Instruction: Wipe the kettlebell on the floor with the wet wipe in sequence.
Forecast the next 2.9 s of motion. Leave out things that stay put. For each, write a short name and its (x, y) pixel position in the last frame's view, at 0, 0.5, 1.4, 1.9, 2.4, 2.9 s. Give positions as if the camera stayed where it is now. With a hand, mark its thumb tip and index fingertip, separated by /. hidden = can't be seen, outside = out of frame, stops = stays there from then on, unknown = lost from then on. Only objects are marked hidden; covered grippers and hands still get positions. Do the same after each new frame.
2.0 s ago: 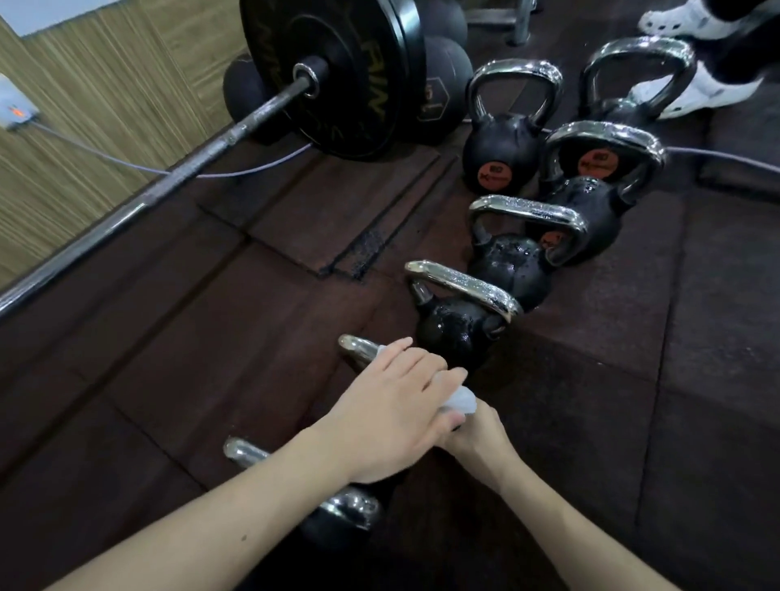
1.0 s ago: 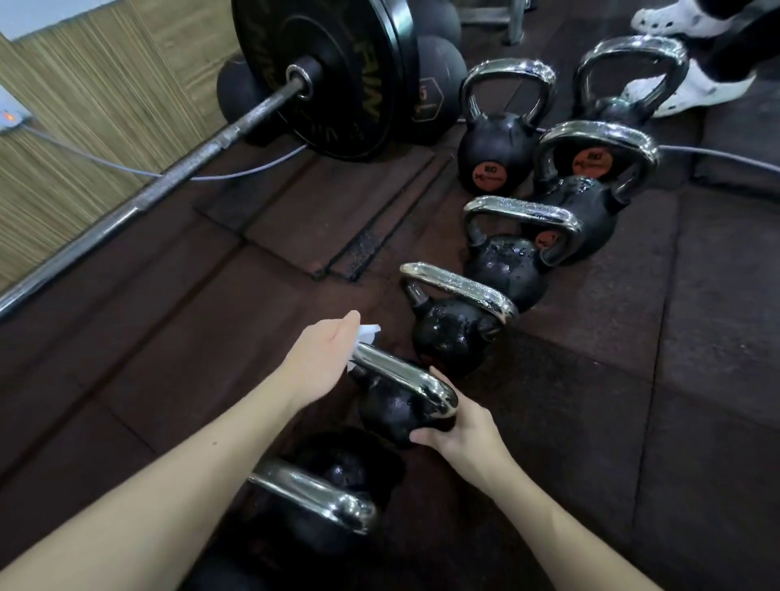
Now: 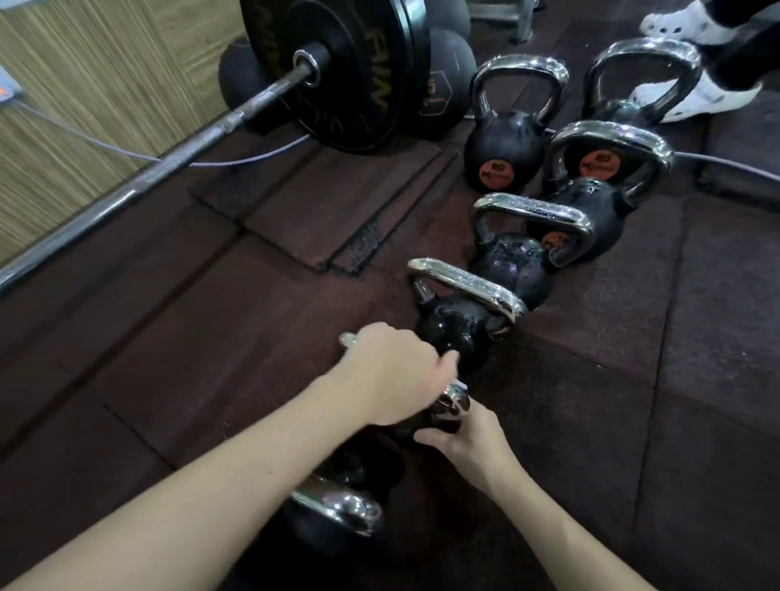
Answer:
white wet wipe: (457, 385) (476, 394) (361, 333) (374, 286) (391, 229) (483, 279)
left hand: (439, 360)/(443, 353) (459, 395)/(437, 403) (366, 313)/(359, 346) (472, 394)/(447, 408) (361, 202)/(377, 246) (534, 318)/(511, 325)
right hand: (416, 440)/(428, 393) (432, 434)/(437, 421) (415, 439)/(437, 372) (434, 422)/(436, 414) (482, 377)/(507, 341) (500, 342)/(485, 340)

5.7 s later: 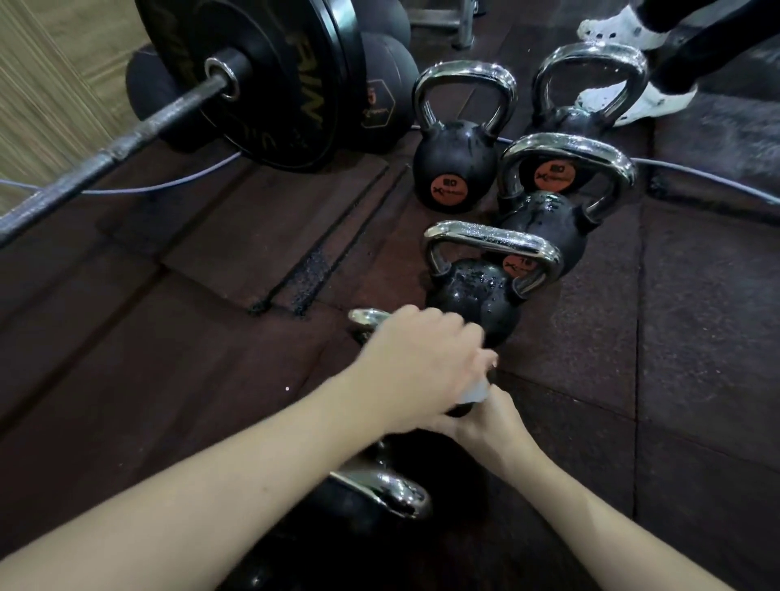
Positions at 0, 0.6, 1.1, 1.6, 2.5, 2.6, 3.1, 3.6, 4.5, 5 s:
white wet wipe: (474, 390) (419, 328) (400, 325) (536, 231) (492, 246) (511, 256) (463, 223) (573, 264) (463, 221) (500, 239)
left hand: (480, 363)/(457, 366) (486, 361)/(468, 381) (398, 294)/(396, 319) (525, 222)/(526, 220) (555, 252)/(542, 255) (554, 274)/(539, 278) (446, 216)/(442, 230) (544, 278)/(550, 262) (460, 222)/(461, 240) (562, 267)/(552, 275)
right hand: (425, 426)/(434, 387) (456, 431)/(453, 398) (550, 336)/(560, 292) (504, 330)/(514, 293) (491, 296)/(491, 272) (525, 272)/(511, 271) (495, 320)/(497, 276) (497, 273)/(506, 272) (497, 324)/(508, 294) (516, 311)/(506, 300)

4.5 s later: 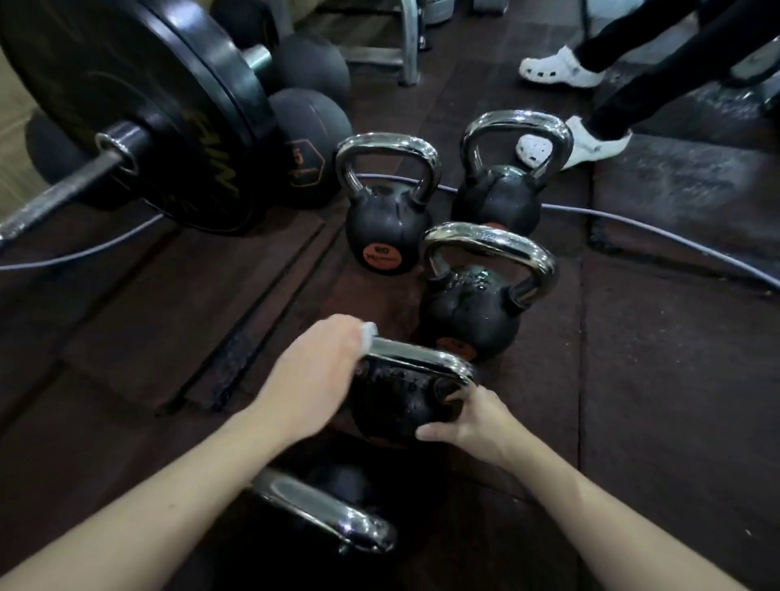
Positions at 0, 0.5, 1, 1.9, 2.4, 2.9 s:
white wet wipe: (367, 335) (411, 349) (392, 337) (559, 268) (506, 240) (452, 234)
left hand: (362, 338)/(366, 356) (477, 383)/(467, 391) (394, 343)/(403, 335) (558, 243)/(554, 225) (491, 229)/(486, 244) (439, 221)/(447, 242)
right hand: (418, 437)/(428, 402) (434, 427)/(434, 395) (420, 430)/(439, 347) (486, 337)/(498, 297) (484, 339)/(504, 284) (485, 335)/(501, 278)

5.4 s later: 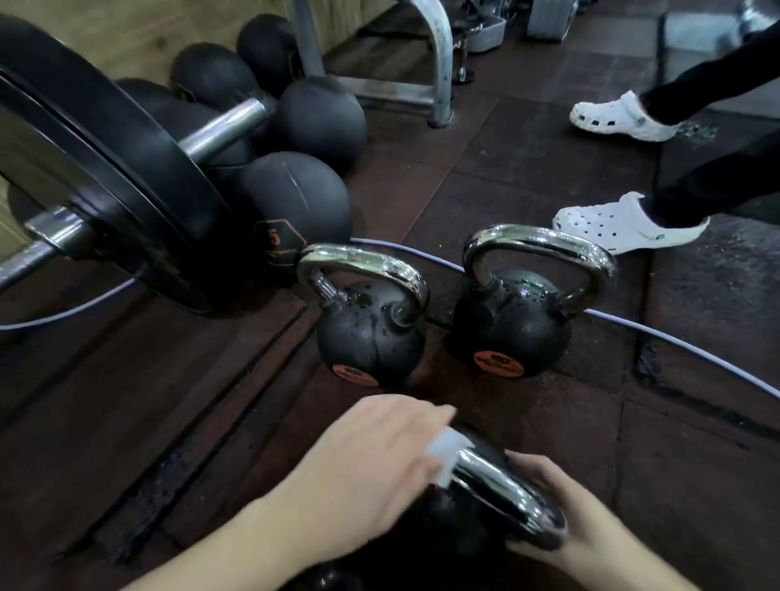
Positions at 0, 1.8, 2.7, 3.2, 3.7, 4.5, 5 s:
white wet wipe: (446, 453) (413, 274) (403, 272) (358, 258) (354, 259) (410, 278) (586, 246)
left hand: (441, 450)/(460, 413) (407, 271)/(400, 279) (396, 256)/(388, 271) (343, 234)/(345, 259) (343, 239)/(351, 263) (412, 277)/(408, 268) (606, 256)/(592, 248)
right hand: (506, 560)/(497, 471) (381, 349)/(393, 319) (372, 345)/(391, 315) (379, 352)/(393, 309) (376, 352)/(398, 303) (405, 358)/(421, 303) (542, 353)/(563, 304)

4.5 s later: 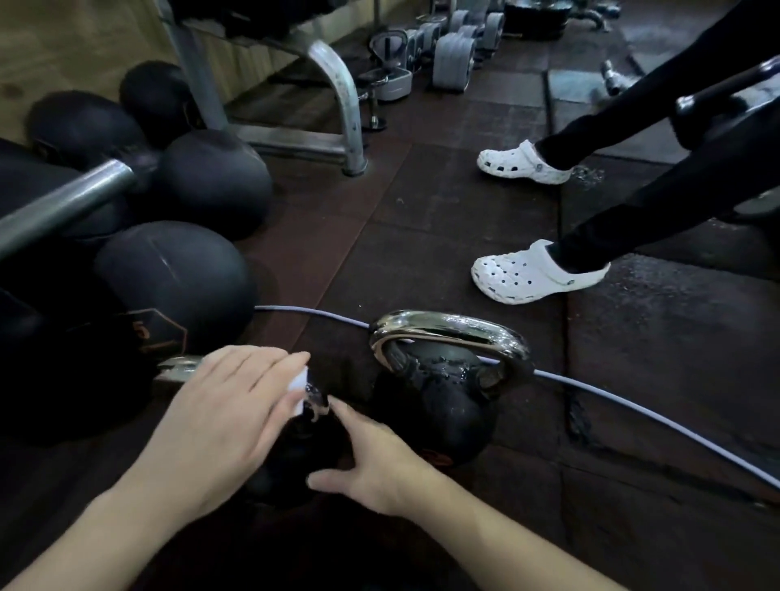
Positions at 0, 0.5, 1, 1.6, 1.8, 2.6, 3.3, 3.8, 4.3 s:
white wet wipe: (296, 388) (493, 331) (377, 337) (498, 339) (467, 341) (482, 323) (434, 332) (499, 323) (473, 336)
left hand: (294, 391)/(297, 370) (513, 346)/(499, 329) (365, 318)/(387, 330) (511, 386)/(510, 365) (461, 331)/(453, 308) (537, 360)/(526, 357) (434, 337)/(422, 308) (473, 311)/(471, 311) (475, 349)/(452, 315)
right hand: (305, 482)/(327, 396) (465, 447)/(483, 378) (458, 441)/(473, 374) (460, 416)/(470, 397) (457, 442)/(471, 374) (470, 422)/(469, 385) (460, 440)/(476, 372) stops

